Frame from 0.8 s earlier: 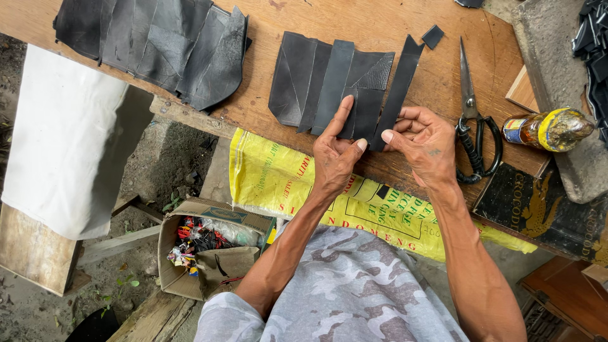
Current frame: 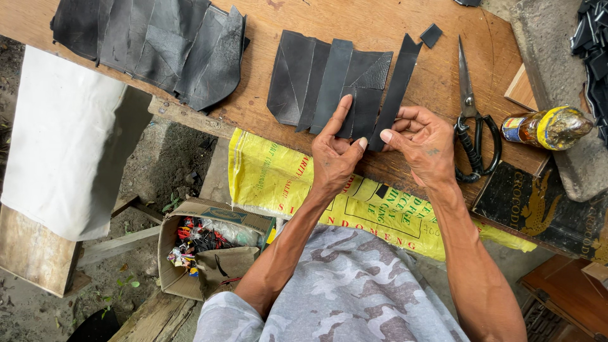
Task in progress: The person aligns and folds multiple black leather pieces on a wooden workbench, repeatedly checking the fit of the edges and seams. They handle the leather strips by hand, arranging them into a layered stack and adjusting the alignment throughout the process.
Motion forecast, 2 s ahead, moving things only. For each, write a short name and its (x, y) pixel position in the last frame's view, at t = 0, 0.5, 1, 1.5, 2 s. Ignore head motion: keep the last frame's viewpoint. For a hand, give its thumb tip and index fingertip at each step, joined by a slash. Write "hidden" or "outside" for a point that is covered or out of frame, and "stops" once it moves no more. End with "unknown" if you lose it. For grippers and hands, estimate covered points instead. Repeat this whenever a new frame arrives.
left hand: (363, 142)/(346, 98) (365, 140)/(346, 96) (370, 131)/(348, 98) stops

